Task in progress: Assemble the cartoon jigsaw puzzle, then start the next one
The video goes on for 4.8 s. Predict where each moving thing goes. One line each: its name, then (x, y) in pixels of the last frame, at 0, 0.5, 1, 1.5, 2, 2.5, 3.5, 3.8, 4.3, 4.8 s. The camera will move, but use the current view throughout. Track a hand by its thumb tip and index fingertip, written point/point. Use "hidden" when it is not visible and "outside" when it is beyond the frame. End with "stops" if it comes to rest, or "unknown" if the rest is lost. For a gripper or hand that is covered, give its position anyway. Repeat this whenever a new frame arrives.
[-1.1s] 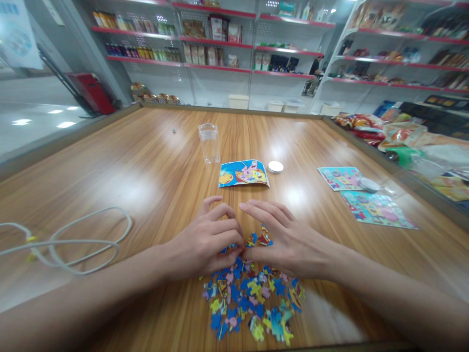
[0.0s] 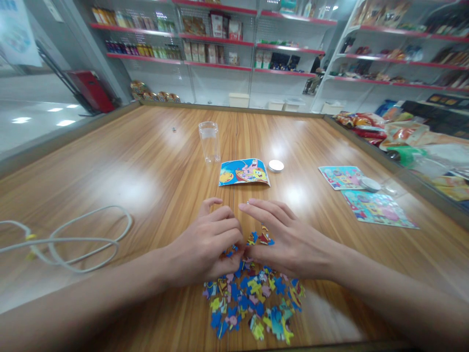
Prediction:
left hand: (241, 245)/(240, 250) (239, 242)/(238, 246) (238, 254)/(240, 257) (236, 253)/(237, 256) (229, 231)/(224, 235) stops
right hand: (258, 253)/(257, 251) (260, 251)/(254, 248) (258, 257)/(252, 255) (261, 253)/(255, 252) (286, 222)/(264, 219) (284, 226)/(259, 225) (283, 220)/(261, 210) (283, 220)/(261, 207) (282, 221)/(261, 203) (281, 223)/(257, 206)

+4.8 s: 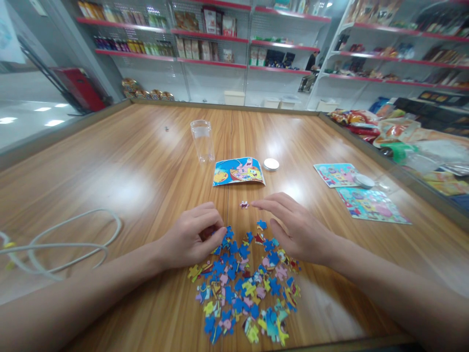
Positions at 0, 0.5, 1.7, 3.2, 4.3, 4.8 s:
right hand: (276, 223)/(251, 206) (273, 222)/(249, 207) (270, 223)/(249, 209) (269, 225)/(250, 213) stops

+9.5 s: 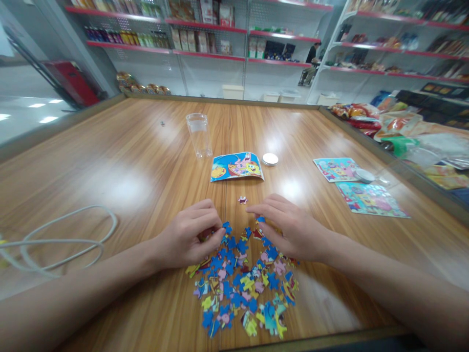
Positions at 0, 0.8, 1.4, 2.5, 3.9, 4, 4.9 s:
white and red puzzle piece: (242, 199) (242, 199) (242, 199) (242, 199) (242, 199) (245, 205) (248, 211)
blue and white puzzle piece: hidden hidden hidden hidden (248, 212) (254, 204) (246, 203)
left hand: (222, 230)/(218, 238) (221, 230)/(217, 239) (223, 229)/(220, 234) (226, 258)/(245, 243) (234, 243)/(246, 210) (234, 249)/(248, 216) (231, 259)/(250, 227)
right hand: (264, 223)/(248, 215) (264, 225)/(248, 216) (263, 219)/(249, 204) (259, 273)/(255, 265) (259, 214)/(257, 213) (262, 206)/(261, 206) (257, 211)/(247, 208)

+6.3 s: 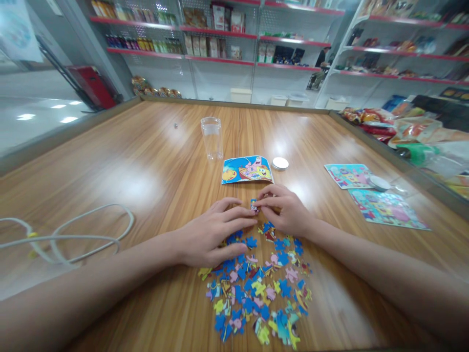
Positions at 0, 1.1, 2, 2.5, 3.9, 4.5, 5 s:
left hand: (246, 248)/(261, 223) (239, 219)/(255, 210) (238, 217)/(253, 205) (222, 241)/(247, 205) (235, 284)/(256, 213) (240, 267)/(256, 214) (240, 247)/(255, 217)
right hand: (264, 207)/(253, 207) (265, 210)/(255, 214) (261, 265)/(254, 264) (255, 262)/(252, 262) (260, 277)/(248, 281) (258, 291)/(250, 281) (250, 294)/(234, 288)

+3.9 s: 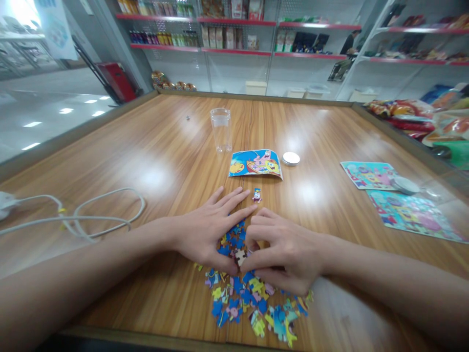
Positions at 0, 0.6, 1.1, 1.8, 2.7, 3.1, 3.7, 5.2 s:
left hand: (235, 275)/(260, 208) (241, 260)/(261, 209) (242, 241)/(259, 212) (244, 229)/(260, 210) (245, 232)/(259, 208) (245, 235)/(261, 209) (247, 237)/(262, 209) (240, 221)/(251, 212)
right hand: (260, 271)/(248, 274) (257, 285)/(250, 274) (249, 287)/(233, 279) (235, 287)/(247, 270) (274, 188)/(272, 189) (269, 194)/(270, 191) (267, 195)/(268, 192) (249, 241)/(248, 243)

